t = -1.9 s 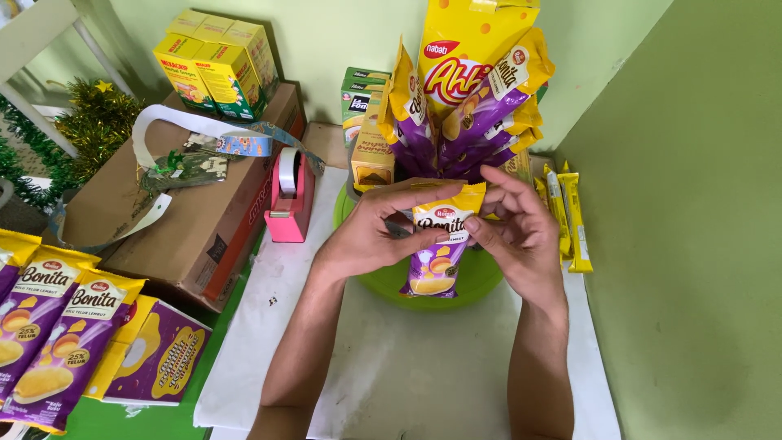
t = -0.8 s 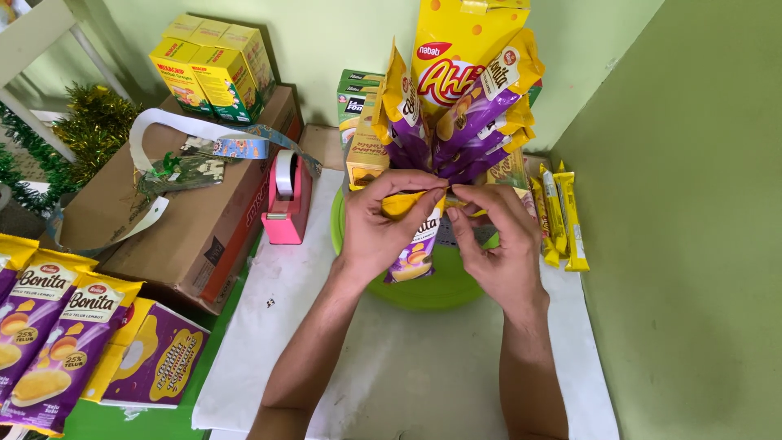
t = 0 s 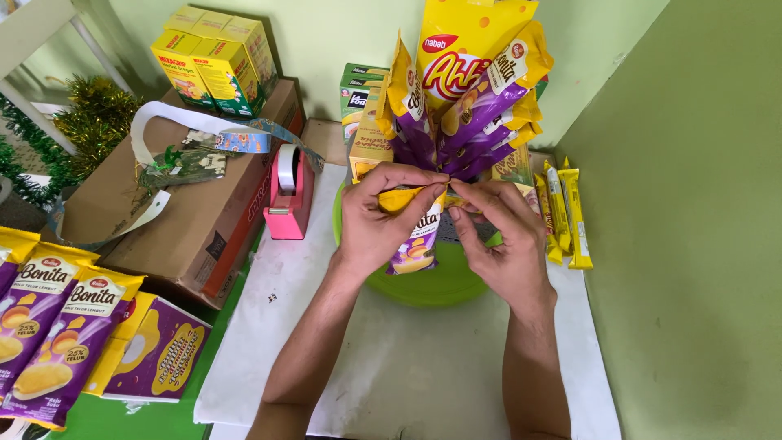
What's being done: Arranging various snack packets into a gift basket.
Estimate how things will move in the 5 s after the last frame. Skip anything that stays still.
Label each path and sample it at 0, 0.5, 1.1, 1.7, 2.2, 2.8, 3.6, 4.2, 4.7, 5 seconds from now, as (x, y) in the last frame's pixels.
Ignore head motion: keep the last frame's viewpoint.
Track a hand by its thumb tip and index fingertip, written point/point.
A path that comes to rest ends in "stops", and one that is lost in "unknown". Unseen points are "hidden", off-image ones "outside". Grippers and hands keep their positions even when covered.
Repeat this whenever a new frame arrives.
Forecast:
purple and yellow Bonita snack packet: (415, 232) (439, 229) (476, 262) (482, 260) (475, 279) (475, 285) (472, 288) (466, 263) (436, 255) (449, 243)
left hand: (439, 189)/(429, 178) (404, 182)/(433, 183) (439, 217)/(451, 227) (437, 214)/(445, 203) (441, 249)/(447, 241) (438, 255)/(443, 249) (434, 258)/(439, 253) (435, 277)/(454, 221) (446, 201)/(443, 197) (455, 206)/(455, 193)
right hand: (458, 207)/(455, 183) (479, 204)/(472, 193) (469, 225)/(456, 229) (467, 226)/(461, 223) (456, 247)/(452, 238) (452, 256)/(450, 247) (450, 259)/(446, 251) (466, 215)/(468, 206) (462, 205)/(463, 220) (484, 188)/(476, 209)

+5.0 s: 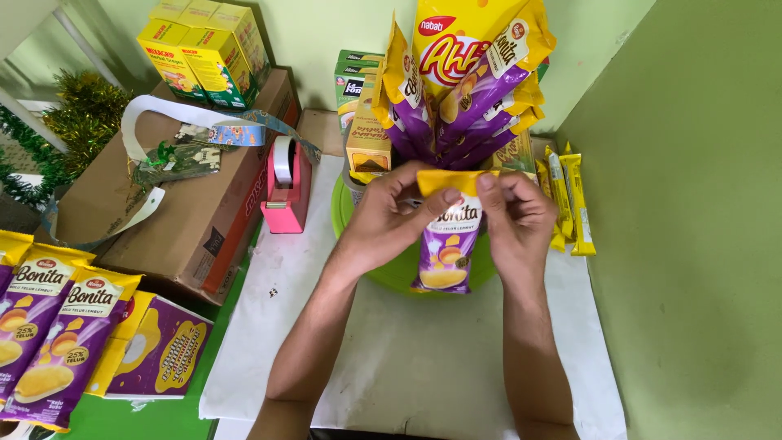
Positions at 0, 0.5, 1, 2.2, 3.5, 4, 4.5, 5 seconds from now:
purple and yellow Bonita snack packet: (448, 233) (457, 235) (459, 199) (413, 206) (430, 28) (419, 52) (420, 63) (420, 66)
left hand: (453, 195)/(454, 182) (457, 205)/(447, 147) (453, 201)/(467, 173) (381, 158)/(388, 190) outside (422, 27)/outside (417, 29)/outside (411, 37)/outside
right hand: (483, 176)/(476, 198) (499, 173)/(494, 205) (482, 188)/(475, 172) (448, 234)/(433, 206) (601, 197)/(550, 161) stops

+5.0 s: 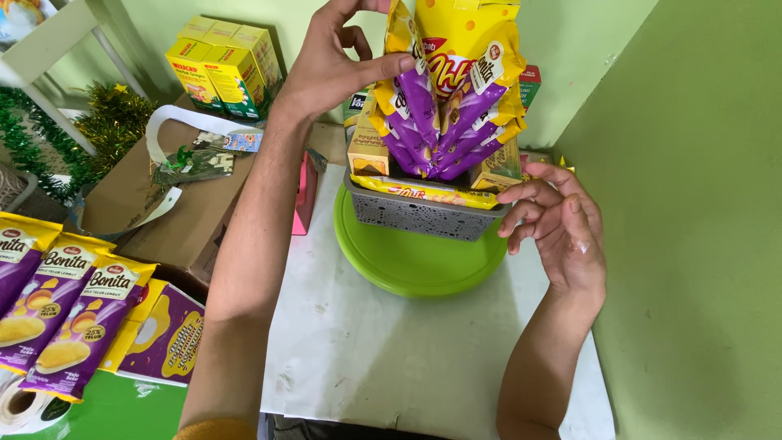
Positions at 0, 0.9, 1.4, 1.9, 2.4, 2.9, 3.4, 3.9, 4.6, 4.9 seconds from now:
left hand: (408, 58)/(391, 7) (419, 138)/(364, 45) (434, 139)/(353, 36) (433, 138)/(356, 38) (376, 45)/(334, 0) (432, 50)/(395, 10) (415, 59)/(381, 16) (411, 60)/(374, 20) (409, 64)/(366, 20) (405, 52)/outside
right hand: (570, 198)/(528, 170) (522, 165)/(543, 147) (463, 173)/(510, 142) (464, 173)/(506, 143) (510, 90)/(573, 45) (491, 80)/(521, 52) (500, 88)/(492, 82) (506, 94)/(497, 100) (503, 93)/(498, 81) (509, 85)/(551, 47)

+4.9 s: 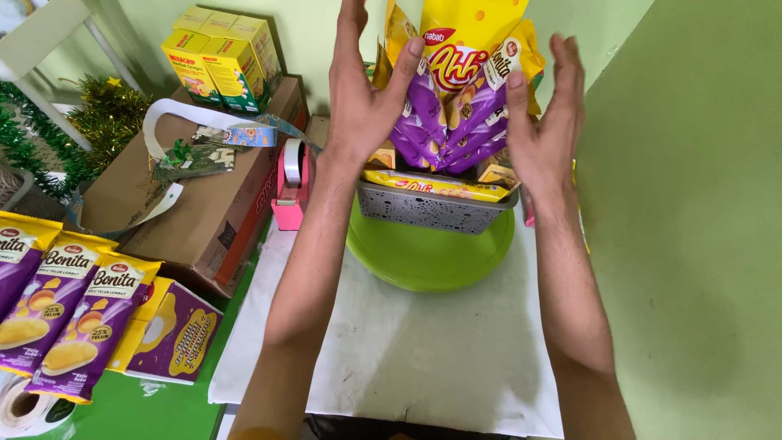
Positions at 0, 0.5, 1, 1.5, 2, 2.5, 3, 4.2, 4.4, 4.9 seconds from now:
left hand: (414, 42)/outside (409, 36)/(407, 6) (408, 42)/(402, 10) (406, 16)/outside (398, 34)/(392, 1) (402, 116)/(356, 34) (404, 114)/(379, 54) (391, 67)/(385, 25) (391, 67)/(386, 23) (387, 65)/(372, 12)
right hand: (517, 76)/(559, 38) (518, 64)/(533, 26) (515, 70)/(524, 39) (512, 57)/(532, 18) (506, 64)/(537, 24) (434, 157)/(517, 102) (420, 147)/(508, 90) (406, 44)/(407, 7) (403, 51)/(405, 16) (448, 39)/(447, 12)

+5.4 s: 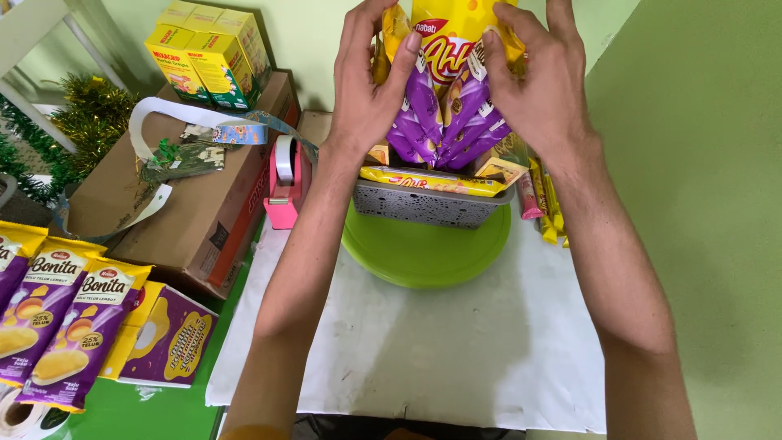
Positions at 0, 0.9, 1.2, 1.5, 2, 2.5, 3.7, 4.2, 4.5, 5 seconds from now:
left hand: (411, 37)/(398, 3) (403, 49)/(387, 5) (398, 53)/(381, 11) (394, 53)/(375, 10) (412, 45)/outside (406, 39)/outside (425, 47)/outside (425, 48)/outside (427, 48)/outside (361, 73)/(342, 23)
right hand: (492, 31)/(500, 4) (501, 77)/(518, 37) (502, 76)/(518, 40) (503, 77)/(520, 38) (502, 41)/(515, 35) (533, 37)/(533, 92) (519, 22)/(523, 24) (524, 33)/(532, 0) (511, 39)/(514, 8) (596, 60)/(581, 31)

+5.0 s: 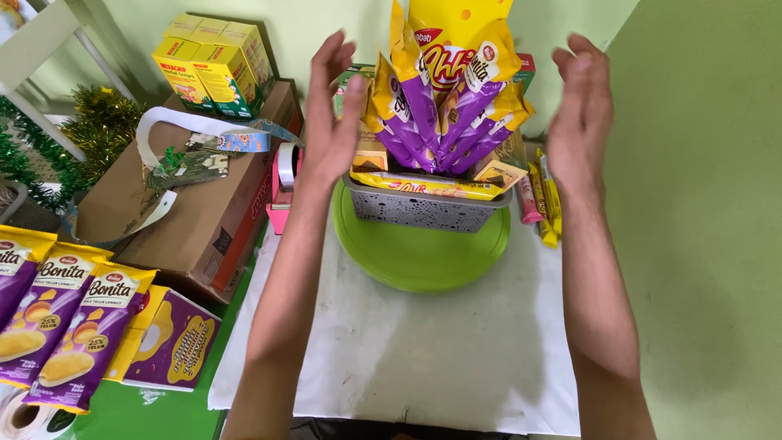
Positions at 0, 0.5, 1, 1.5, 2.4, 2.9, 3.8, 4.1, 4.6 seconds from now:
purple and yellow Bonita snack packet: (413, 81) (413, 81) (413, 81) (413, 81) (413, 81) (413, 81) (413, 81) (413, 81) (411, 97)
left hand: (357, 81)/(340, 34) (326, 140)/(330, 139) (348, 162)/(351, 157) (344, 177)/(345, 162) (346, 168)/(349, 158) (347, 168)/(349, 157) (321, 132)/(309, 104) (391, 86)/(350, 16) (407, 64)/(400, 18)
right hand: (583, 66)/(571, 38) (523, 170)/(514, 166) (521, 168)/(495, 169) (518, 174)/(493, 176) (560, 150)/(556, 133) (487, 148)/(516, 124) (529, 141)/(554, 112) (514, 86)/(561, 30) (492, 84)/(504, 40)

